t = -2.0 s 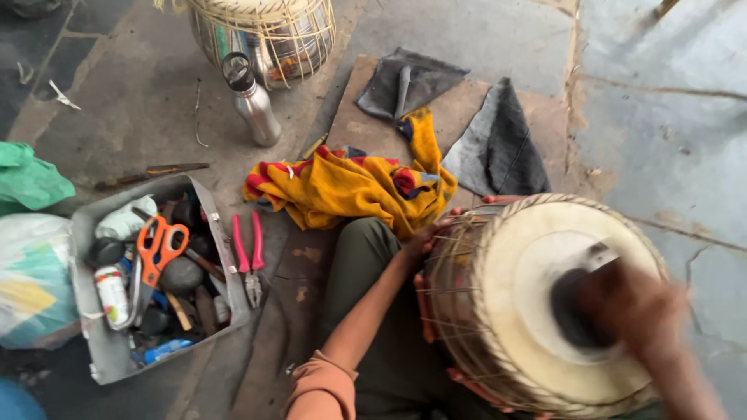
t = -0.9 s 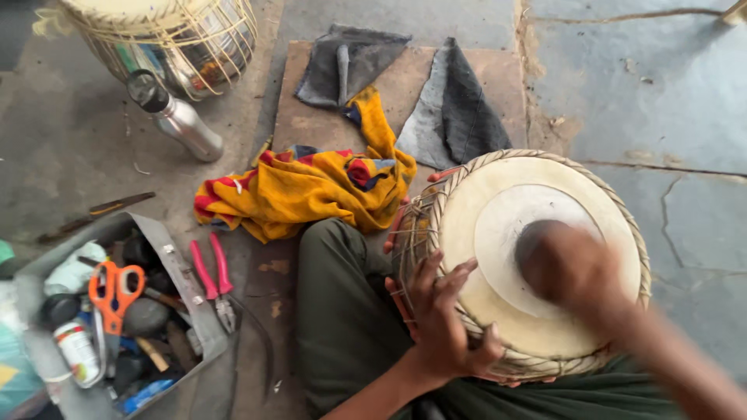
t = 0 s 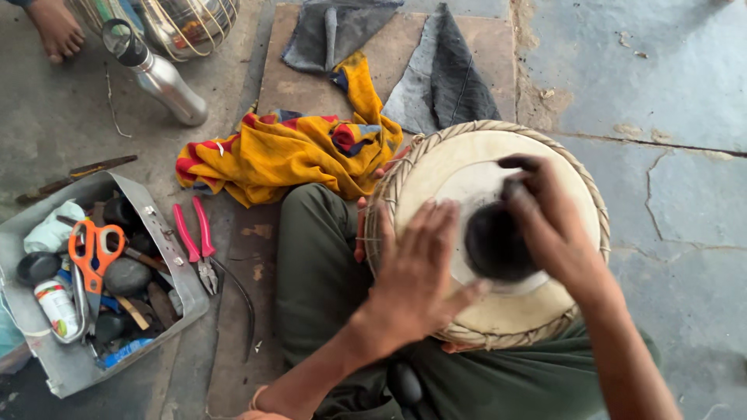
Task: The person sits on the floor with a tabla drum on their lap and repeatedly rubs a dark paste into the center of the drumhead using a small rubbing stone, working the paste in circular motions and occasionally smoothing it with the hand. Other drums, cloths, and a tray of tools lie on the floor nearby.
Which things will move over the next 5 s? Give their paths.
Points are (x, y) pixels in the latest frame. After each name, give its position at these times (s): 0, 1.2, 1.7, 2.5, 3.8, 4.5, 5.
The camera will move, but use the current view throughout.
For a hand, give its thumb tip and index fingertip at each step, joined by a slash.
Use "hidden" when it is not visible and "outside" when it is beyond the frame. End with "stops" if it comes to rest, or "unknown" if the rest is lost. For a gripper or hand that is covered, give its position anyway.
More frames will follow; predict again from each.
left hand: (471, 279)/(446, 211) (561, 294)/(570, 299) (557, 213)/(564, 205) (526, 264)/(551, 260) (529, 221)/(547, 203) (540, 198)/(559, 171) (541, 335)/(554, 333)
right hand: (513, 192)/(505, 168) (556, 192)/(575, 158) (559, 190)/(576, 161) (565, 198)/(582, 166) (566, 197)/(584, 168) (570, 199)/(584, 170) (569, 200)/(588, 175)

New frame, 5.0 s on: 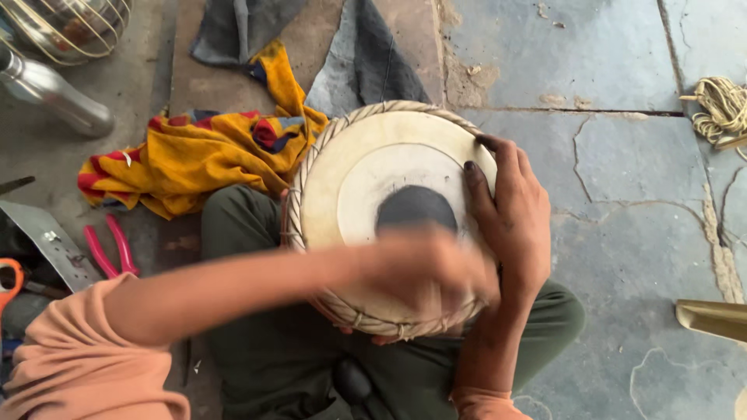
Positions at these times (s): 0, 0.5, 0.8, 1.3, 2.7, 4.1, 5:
left hand: (456, 301)/(468, 297) (466, 246)/(464, 238) (475, 300)/(489, 293) (504, 205)/(508, 184) (454, 237)/(447, 223) (445, 238)/(445, 226) (416, 138)/(434, 103)
right hand: (473, 167)/(488, 140) (474, 171)/(488, 144) (480, 168)/(491, 142) (493, 172)/(495, 142) (494, 170)/(492, 143) (489, 164)/(492, 143) (490, 161)/(493, 137)

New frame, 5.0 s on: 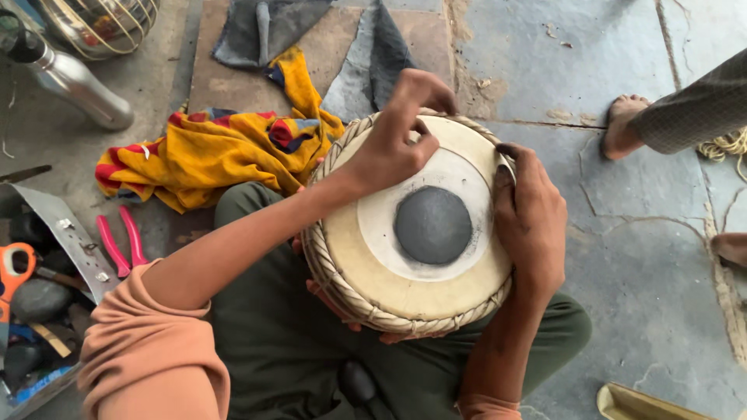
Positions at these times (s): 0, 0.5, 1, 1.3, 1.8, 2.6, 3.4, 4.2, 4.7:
left hand: (434, 140)/(454, 107) (447, 235)/(472, 233) (462, 338)/(496, 339) (471, 272)/(491, 265) (458, 317)/(481, 315) (471, 268)/(499, 268) (438, 305)/(436, 292) (455, 279)/(443, 273) (455, 347)/(439, 326)

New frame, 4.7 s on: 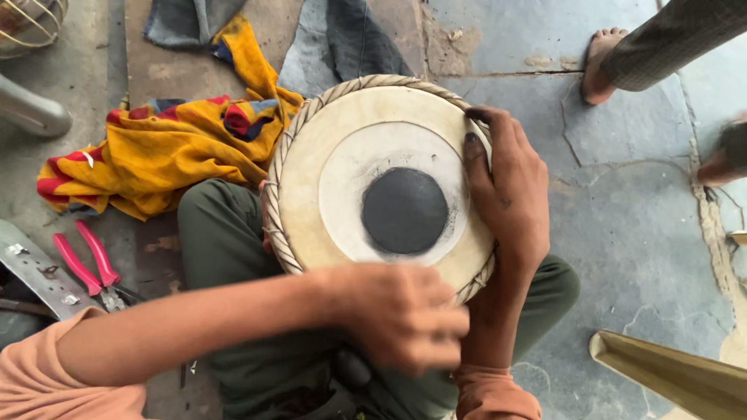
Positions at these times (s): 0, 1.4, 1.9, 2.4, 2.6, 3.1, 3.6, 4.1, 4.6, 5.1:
tabla drum with cream head and red pegs: (383, 195) (386, 204) (385, 203) (390, 198) (387, 200) (388, 200) (392, 206) (389, 207) (396, 206) (394, 200)
small grey rubbing tool: (480, 131) (499, 127) hidden hidden hidden hidden (502, 133) (501, 131) (502, 130) (503, 124)
left hand: (441, 331)/(422, 313) (473, 268)/(491, 256) (478, 269)/(504, 263) (474, 155)/(468, 142) (461, 305)/(489, 296) (441, 306)/(447, 296) (427, 221)/(415, 215) (406, 154)/(392, 150) (408, 202)/(391, 185) (397, 136)/(375, 115)
right hand: (474, 137)/(475, 108) (501, 136)/(490, 99) (504, 132)/(506, 92) (506, 127)/(509, 92) (505, 128)/(504, 92) (502, 124)/(501, 96) (494, 130)/(502, 100) (489, 132)/(498, 102) (491, 129)/(497, 107) (496, 122)/(504, 100)

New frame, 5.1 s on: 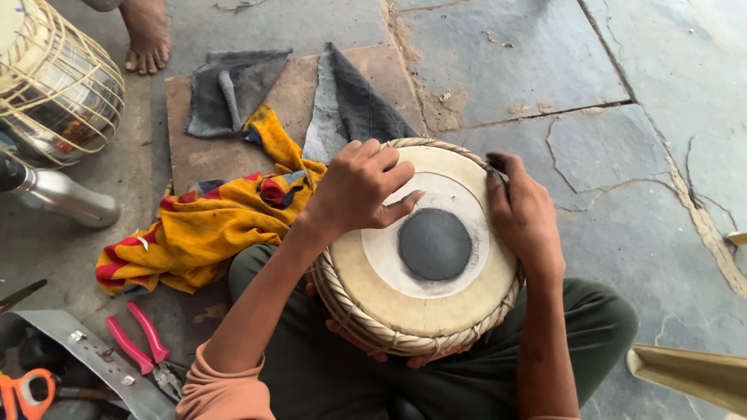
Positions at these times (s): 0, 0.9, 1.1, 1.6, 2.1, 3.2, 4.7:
small grey rubbing tool: (498, 175) (509, 191) (505, 189) hidden hidden (477, 199) hidden
left hand: (415, 195)/(395, 182) (426, 220)/(411, 218) (416, 221)/(404, 220) (341, 259)/(353, 192) (395, 315)/(384, 275) (383, 312)/(385, 274) (378, 315)/(356, 278)
right hand: (493, 175)/(495, 157) (504, 192)/(505, 173) (500, 193)/(504, 176) (375, 275)/(362, 228) (449, 251)/(434, 190) (475, 210)/(458, 171) (428, 232)/(411, 187)

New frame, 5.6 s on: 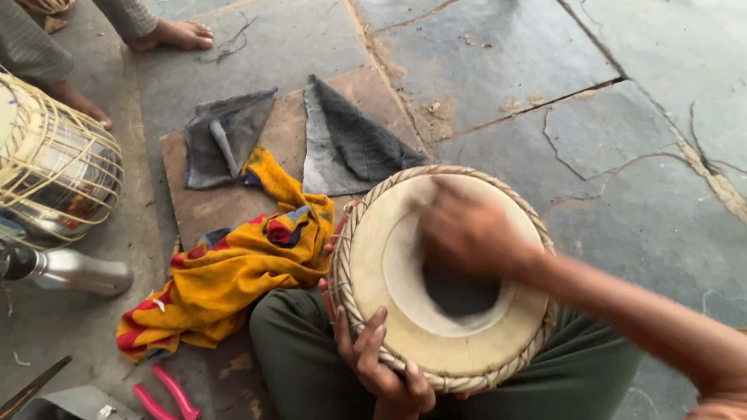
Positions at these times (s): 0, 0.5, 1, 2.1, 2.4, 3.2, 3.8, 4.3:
tabla drum with cream head and red pegs: (444, 280) (442, 273) (447, 255) (445, 256) (446, 258) (445, 270) (444, 270) (446, 279)
small grey rubbing tool: hidden hidden hidden hidden hidden (482, 184) (466, 194) (454, 202)
left hand: (412, 360)/(378, 322) (418, 345)/(388, 306) (423, 321)/(408, 285) (421, 324)/(408, 293) (421, 328)/(408, 297) (417, 344)/(402, 307) (414, 349)/(376, 325) (414, 351)/(376, 328)
right hand: (425, 258)/(413, 235) (444, 211)/(436, 188) (459, 259)/(444, 229) (463, 233)/(451, 220) (454, 262)/(426, 235) (458, 214)/(444, 187) (431, 253)/(411, 223) (445, 220)/(418, 182)

